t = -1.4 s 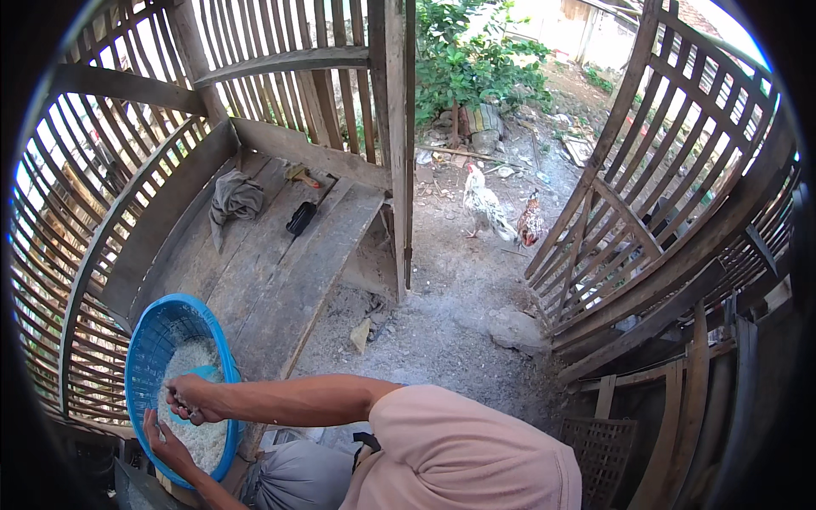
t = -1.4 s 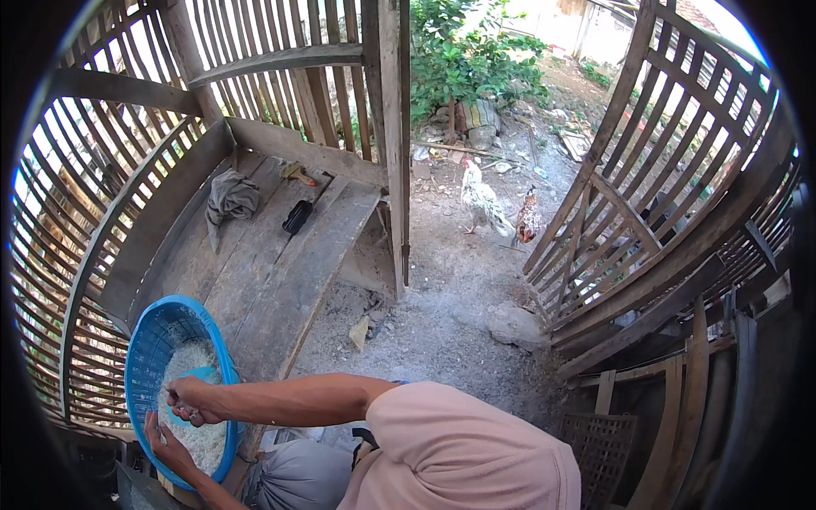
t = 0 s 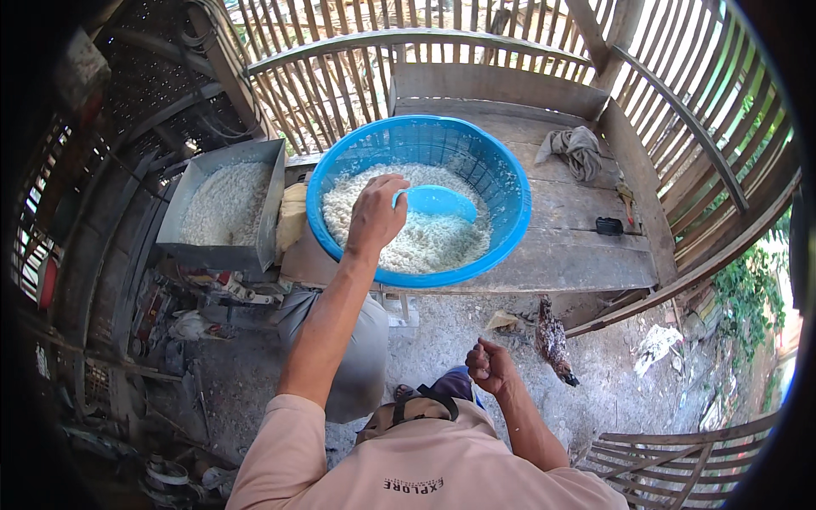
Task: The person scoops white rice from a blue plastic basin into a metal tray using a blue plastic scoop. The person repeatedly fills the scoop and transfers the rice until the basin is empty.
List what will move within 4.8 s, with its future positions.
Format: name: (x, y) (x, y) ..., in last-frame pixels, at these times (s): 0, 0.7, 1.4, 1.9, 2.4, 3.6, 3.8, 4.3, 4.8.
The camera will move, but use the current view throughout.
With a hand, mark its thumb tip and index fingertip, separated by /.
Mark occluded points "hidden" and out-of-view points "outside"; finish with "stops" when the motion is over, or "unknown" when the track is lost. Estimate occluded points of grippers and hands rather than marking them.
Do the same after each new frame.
light blue plastic scoop: (437, 204) (437, 204) (437, 204) (437, 204) (426, 202) (431, 181) (439, 173) (427, 160) (270, 100)
left hand: (402, 195)/(405, 186) (396, 192)/(404, 181) (403, 189)/(409, 177) (382, 181)/(385, 172) (396, 180)/(388, 186) (367, 212)/(357, 197) (352, 214)/(336, 196) (358, 253)/(344, 236) (330, 230)/(307, 212)
right hand: (482, 337)/(484, 347) (432, 269)/(428, 274) (478, 263)/(477, 292) (431, 196)/(430, 176) (445, 197)/(438, 185) (436, 170)/(440, 175) (446, 163)/(450, 167) (444, 152)/(444, 152) (295, 78)/(287, 77)

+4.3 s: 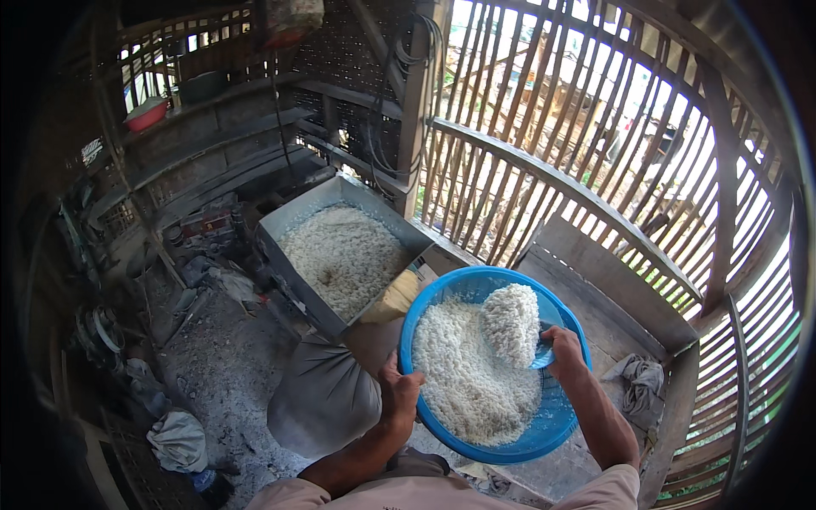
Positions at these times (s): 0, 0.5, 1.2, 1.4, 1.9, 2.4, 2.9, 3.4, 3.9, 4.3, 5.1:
light blue plastic scoop: (525, 328) (432, 189) (401, 189) (500, 275) (486, 374) (505, 373) (507, 292) (378, 169) (426, 194) (542, 314) (521, 356)
left hand: (420, 374)/(419, 350) (412, 339)/(405, 306) (441, 351)/(439, 318) (433, 347)/(435, 317) (440, 351)/(443, 323) (431, 340)/(430, 311) (430, 340)/(432, 312) (441, 340)/(440, 312) (433, 341)/(436, 316) stops
right hand: (543, 331)/(543, 330) (479, 190)/(473, 181) (450, 197)/(445, 165) (538, 278)/(533, 257) (504, 377)/(497, 379) (524, 381)/(519, 376) (530, 307)/(528, 303) (426, 166)/(423, 144) (474, 209)/(465, 179) (555, 311)/(553, 300) (536, 359)/(535, 359)

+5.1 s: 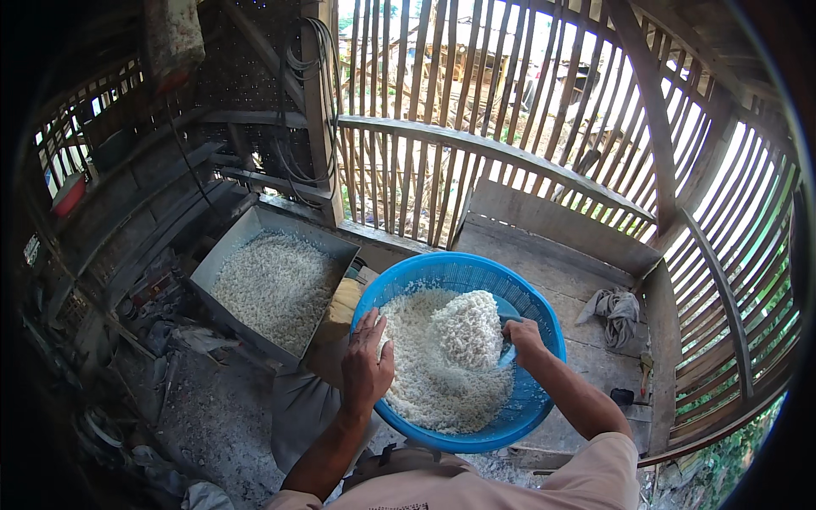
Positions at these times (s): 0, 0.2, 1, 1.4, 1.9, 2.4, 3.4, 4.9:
light blue plastic scoop: (483, 331) (480, 311) (291, 182) (327, 194) (504, 311) (458, 337) (345, 211) (468, 372)
left hand: (388, 344)/(382, 319) (389, 343)/(383, 317) (402, 339)/(394, 316) (398, 345)/(391, 319) (392, 350)/(387, 324) (392, 350)/(387, 324) (402, 343)/(396, 319) (401, 353)/(399, 330)
right hand: (502, 327)/(501, 327) (499, 311)/(498, 306) (325, 168)/(311, 139) (364, 192)/(347, 158) (521, 303)/(517, 292) (473, 322)/(471, 327) (378, 195)/(366, 186) (485, 362)/(480, 365)

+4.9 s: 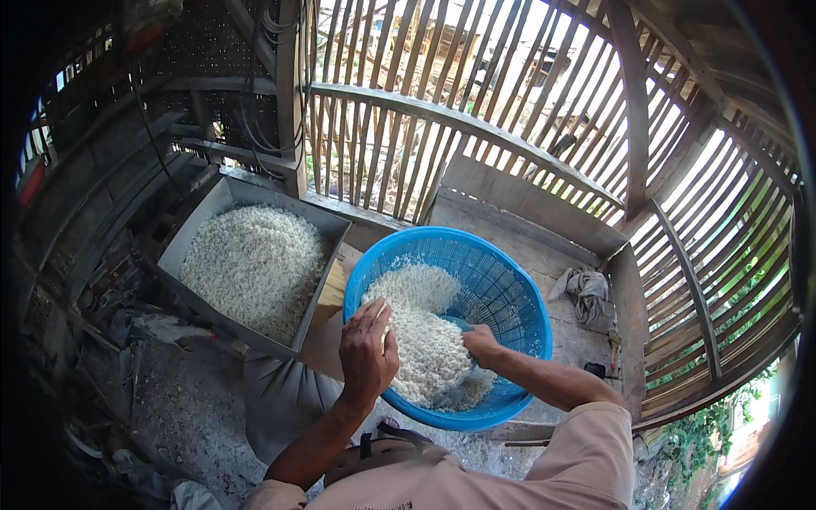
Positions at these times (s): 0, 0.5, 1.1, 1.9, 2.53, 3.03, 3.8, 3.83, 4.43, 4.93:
light blue plastic scoop: (446, 347) (466, 336) (416, 236) (264, 161) (470, 336) (476, 342) (490, 328) stops
left hand: (389, 333)/(386, 308) (380, 330)/(377, 304) (370, 348)/(357, 316) (370, 370)/(363, 337) (402, 354)/(403, 329) (410, 363)/(406, 340) (439, 369)/(428, 381) (439, 367)/(428, 380) (284, 356)/(268, 341) (269, 322)/(260, 307)
right hand: (463, 337)/(458, 339) (488, 324)/(481, 323) (442, 225)/(431, 224) (308, 153)/(287, 118) (504, 348)/(486, 323) (505, 347)/(494, 322) (517, 329)/(516, 313) stops

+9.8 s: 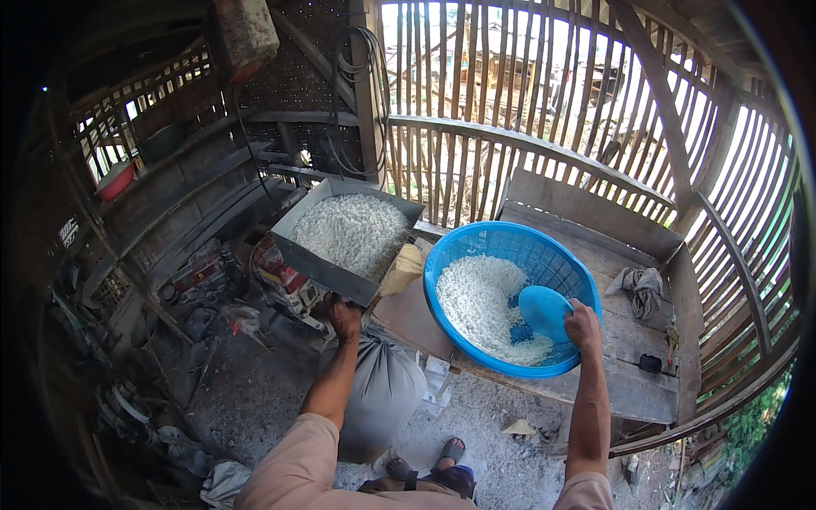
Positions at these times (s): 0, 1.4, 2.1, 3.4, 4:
blue plastic basin: (511, 298) (511, 298) (508, 303) (484, 299) (484, 299)
light blue plastic scoop: (546, 312) (543, 312) (551, 318) (507, 302) (390, 189)
left hand: (353, 300)/(343, 292) (406, 396)/(399, 381) (435, 284)/(430, 274) (397, 325)/(397, 307) (308, 207)/(303, 193)
right hand: (571, 313)/(568, 306) (568, 310)/(568, 298) (564, 307)/(559, 301) (527, 292)/(516, 289) (423, 170)/(411, 162)

